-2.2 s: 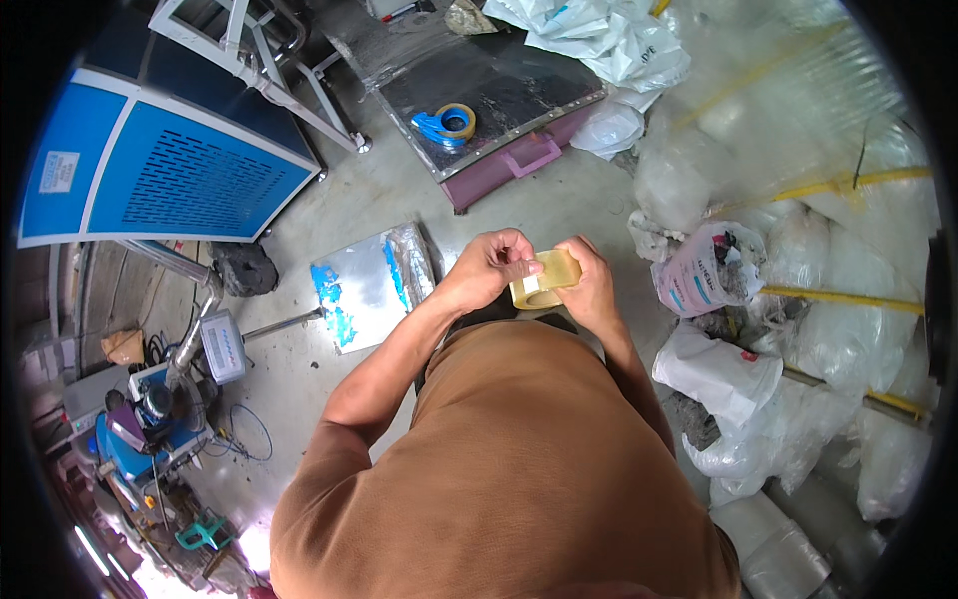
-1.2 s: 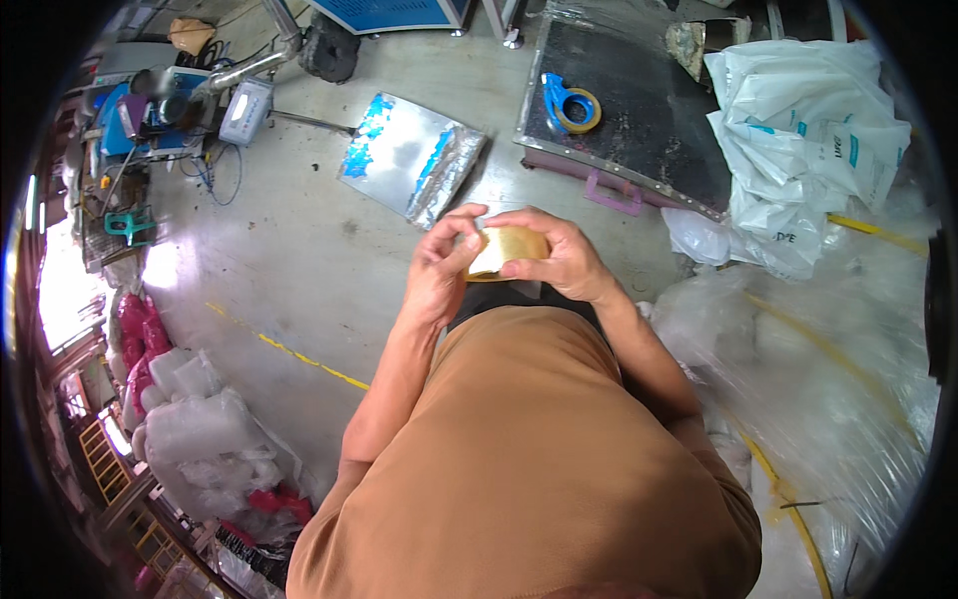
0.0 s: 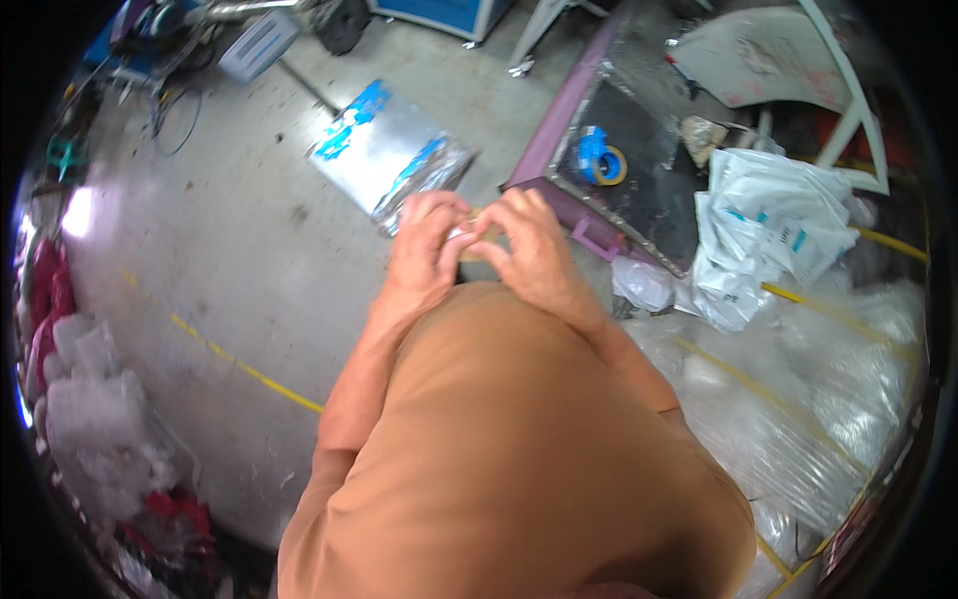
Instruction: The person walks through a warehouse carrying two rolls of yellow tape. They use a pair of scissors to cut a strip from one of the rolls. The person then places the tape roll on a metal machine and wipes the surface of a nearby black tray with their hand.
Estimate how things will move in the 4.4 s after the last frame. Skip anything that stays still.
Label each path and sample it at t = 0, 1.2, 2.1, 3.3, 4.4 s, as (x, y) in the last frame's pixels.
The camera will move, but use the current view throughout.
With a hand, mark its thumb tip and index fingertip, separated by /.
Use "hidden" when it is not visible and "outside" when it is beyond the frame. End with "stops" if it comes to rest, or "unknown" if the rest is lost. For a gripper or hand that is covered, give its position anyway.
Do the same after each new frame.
yellowish clear tape roll: (473, 234) (392, 306) (163, 346) (64, 239) hidden
left hand: (465, 235)/(460, 231) (411, 317)/(369, 281) (169, 350)/(152, 335) (66, 249)/(64, 243) (96, 240)/(96, 248)
right hand: (477, 248)/(486, 229) (401, 286)/(393, 277) (158, 328)/(153, 326) (62, 232)/(60, 232) (51, 181)/(54, 178)

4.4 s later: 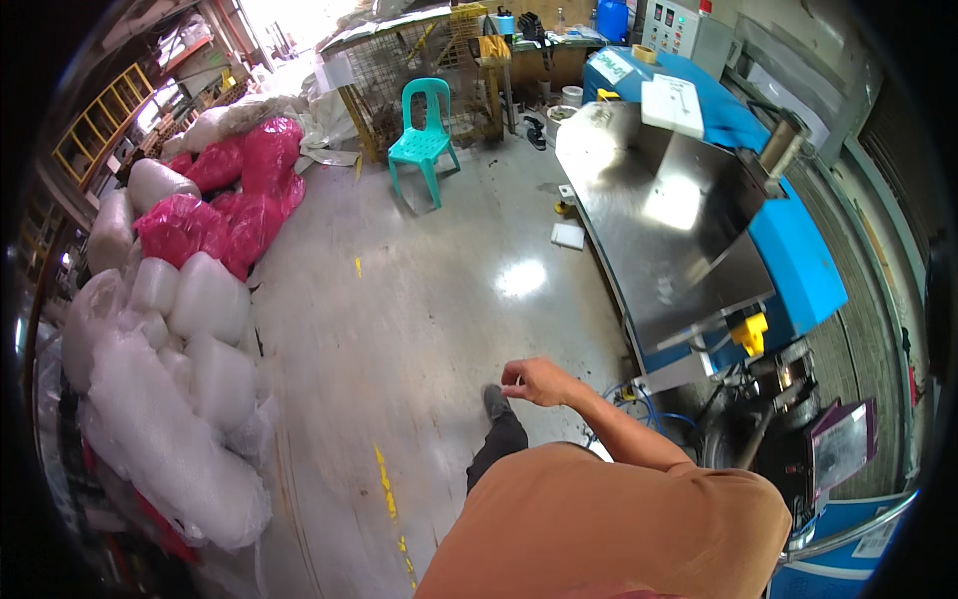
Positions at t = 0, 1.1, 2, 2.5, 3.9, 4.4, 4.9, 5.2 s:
yellowish clear tape roll: hidden (423, 270) (440, 127) (445, 130) (496, 93) (506, 74) (525, 59) (534, 34)
scissors with white-wrapped handle: hidden hidden hidden hidden (550, 39) (546, 33) (566, 21) (566, 51)
left hand: (450, 531)/(435, 532) (420, 271)/(407, 269) (442, 128)/(433, 124) (446, 130)/(439, 129) (495, 90)/(484, 92) (509, 74)/(502, 72) (525, 59)/(521, 57) (532, 36)/(532, 33)
right hand: (504, 392)/(508, 383) (497, 120)/(502, 126) (506, 83)/(511, 88) (535, 65)/(540, 69) (549, 40)/(550, 44) (545, 34)/(548, 35) (571, 19)/(569, 19) (569, 47)/(568, 50)

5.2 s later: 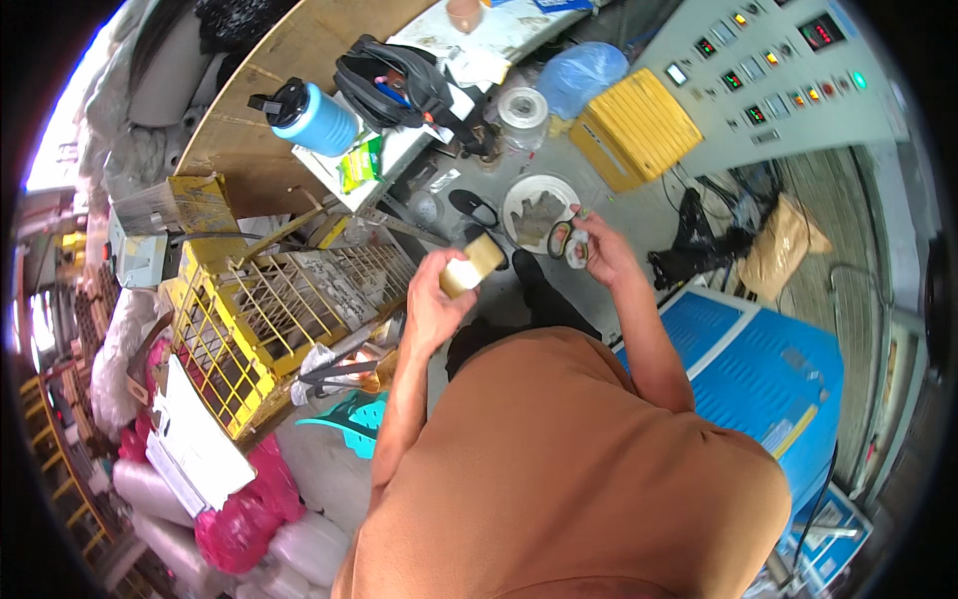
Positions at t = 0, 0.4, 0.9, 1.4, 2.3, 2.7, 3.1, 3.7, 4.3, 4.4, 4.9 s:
yellowish clear tape roll: (472, 265) (512, 355) (548, 479) (555, 579) outside outside outside outside outside outside outside
scissors with white-wrapped handle: (573, 234) (578, 365) (554, 488) (533, 578) outside outside outside outside outside outside outside
left hand: (472, 293)/(461, 263) (509, 374)/(507, 336) (533, 475)/(556, 456) (587, 563)/(579, 580) outside outside outside outside outside outside outside
right hand: (580, 213)/(570, 205) (569, 371)/(571, 350) (537, 493)/(545, 487) (526, 586)/(536, 575) outside outside outside outside outside outside outside

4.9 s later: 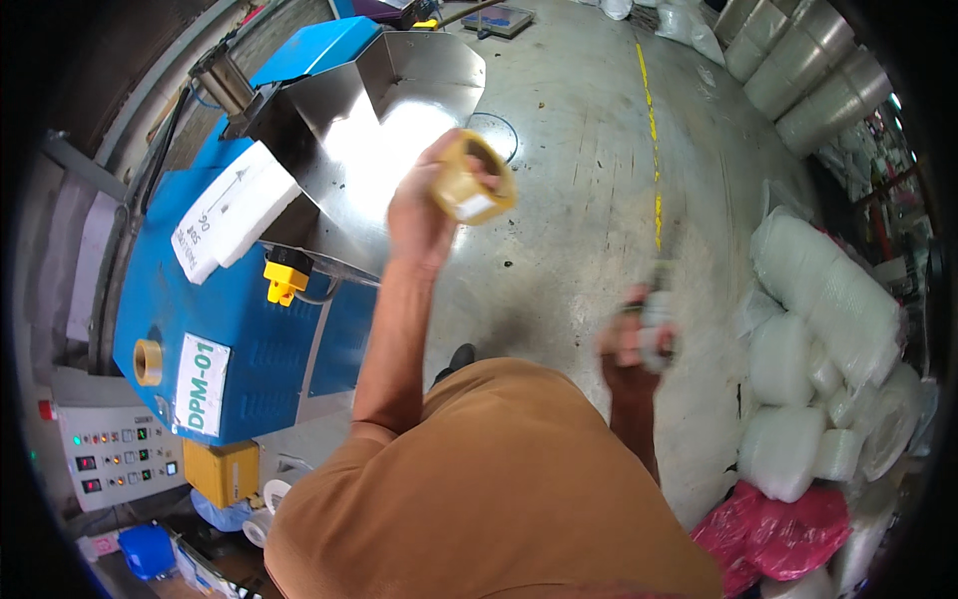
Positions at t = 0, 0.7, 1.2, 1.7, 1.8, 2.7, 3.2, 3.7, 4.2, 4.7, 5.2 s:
yellowish clear tape roll: (473, 178) (523, 176) (538, 158) (544, 154) (548, 162) (551, 186) (563, 209) (539, 269) (514, 271) (532, 235) (535, 231)
scissors with white-wrapped handle: (659, 280) (594, 272) (556, 279) (571, 280) (568, 280) (667, 249) (641, 230) (626, 264) (607, 255) (514, 271) (489, 260)
left hand: (436, 166)/(456, 133) (488, 157)/(492, 111) (475, 138)/(493, 97) (486, 142)/(502, 100) (493, 154)/(508, 110) (471, 169)/(517, 129) (541, 231)/(556, 156) (530, 218)/(538, 204) (529, 241)/(545, 233) (527, 226)/(557, 220) (480, 206)/(547, 198)
right hand: (672, 338)/(627, 303) (563, 346)/(551, 291) (558, 356)/(524, 308) (600, 356)/(528, 315) (598, 358)/(524, 312) (613, 271)/(651, 240) (589, 257)/(624, 229) (584, 283)/(609, 262) (577, 284)/(605, 257) (529, 315)/(529, 287) (555, 269)/(558, 278)

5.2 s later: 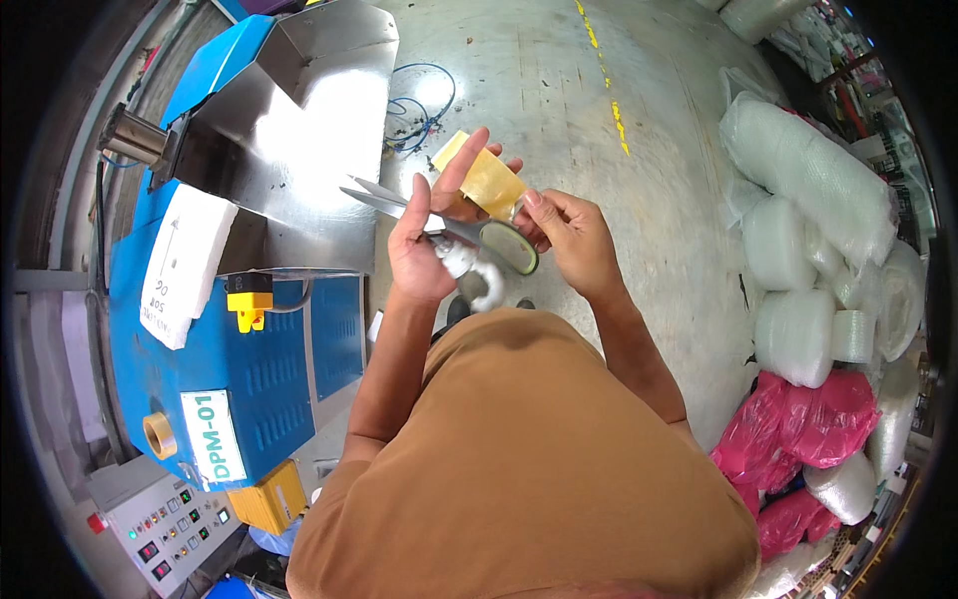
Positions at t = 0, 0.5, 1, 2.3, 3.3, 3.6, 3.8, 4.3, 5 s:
yellowish clear tape roll: (482, 177) (480, 204) (466, 212) (491, 206) (530, 240) (510, 238) (509, 235) (496, 231) (435, 226)
scissors with white-wrapped handle: (437, 225) (436, 239) (422, 233) (437, 231) (498, 210) (453, 205) (447, 202) (429, 215) (394, 172)
left hand: (407, 170)/(485, 136) (421, 183)/(490, 162) (404, 175)/(465, 156) (406, 194)/(456, 179) (522, 258)/(521, 206) (508, 249)/(502, 208) (502, 249)/(500, 205) (468, 230)/(482, 205) (425, 240)/(419, 207)
right hand: (516, 211)/(523, 220) (510, 244)/(513, 246) (511, 264)/(518, 267) (578, 208)/(570, 213) (576, 198)/(573, 210) (596, 203)/(592, 213) (602, 199)/(596, 207) (695, 159)/(690, 161) (594, 206)/(579, 203)

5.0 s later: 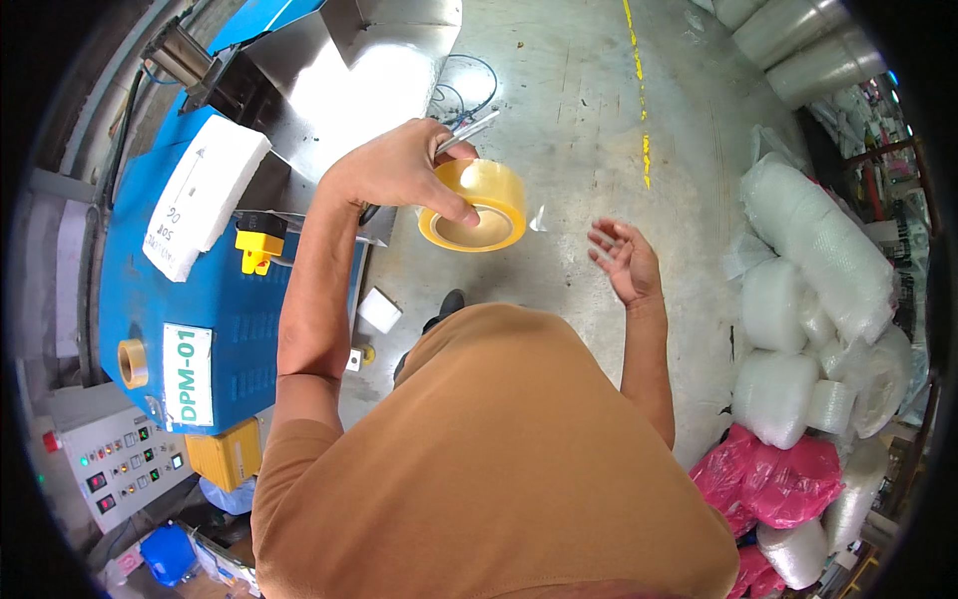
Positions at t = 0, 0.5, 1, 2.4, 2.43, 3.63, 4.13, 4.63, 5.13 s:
yellowish clear tape roll: (472, 205) (468, 214) (494, 180) (466, 136) (464, 135) (548, 204) (556, 232) (522, 220) (386, 132)
scissors with white-wrapped handle: (445, 144) (452, 150) (438, 178) (458, 187) (457, 187) (513, 221) (498, 242) (483, 228) (377, 144)
left hand: (461, 216)/(459, 184) (462, 231)/(464, 188) (461, 159)/(481, 156) (471, 135)/(468, 130) (472, 136)/(469, 131) (537, 241)/(540, 221) (529, 262)/(538, 245) (510, 253)/(501, 227) (383, 152)/(384, 143)
right hand: (618, 223)/(603, 218) (521, 237)/(523, 252) (604, 223)/(589, 230) (617, 221)/(596, 238) (613, 220)/(591, 238) (754, 173)/(723, 159) (805, 161)/(776, 139) (757, 145)/(733, 140) (605, 81)/(586, 88)

